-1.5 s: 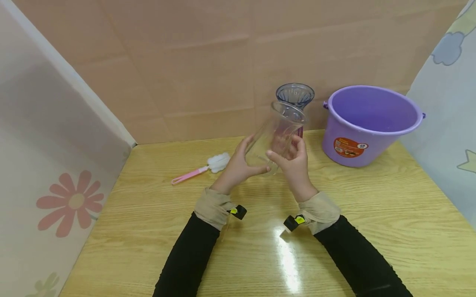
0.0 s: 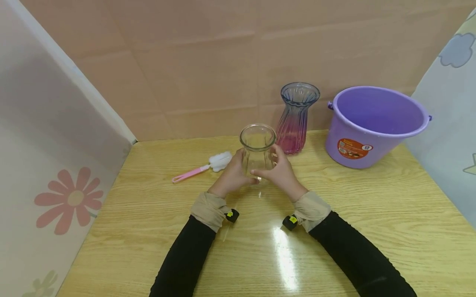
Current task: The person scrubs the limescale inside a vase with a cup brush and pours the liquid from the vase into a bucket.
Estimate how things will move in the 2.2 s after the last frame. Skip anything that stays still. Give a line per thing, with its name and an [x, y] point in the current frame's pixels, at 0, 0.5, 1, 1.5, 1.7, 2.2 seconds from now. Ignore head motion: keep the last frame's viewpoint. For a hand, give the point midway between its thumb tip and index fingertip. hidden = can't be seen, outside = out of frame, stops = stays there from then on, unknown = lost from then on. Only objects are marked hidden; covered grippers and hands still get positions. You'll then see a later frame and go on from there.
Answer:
clear glass vase: [257, 154] [256, 144] [252, 136] [251, 130] stops
left hand: [257, 164] [253, 155] [250, 144] [247, 138] stops
right hand: [263, 157] [262, 148] [260, 138] [258, 132] [258, 129] [257, 128]

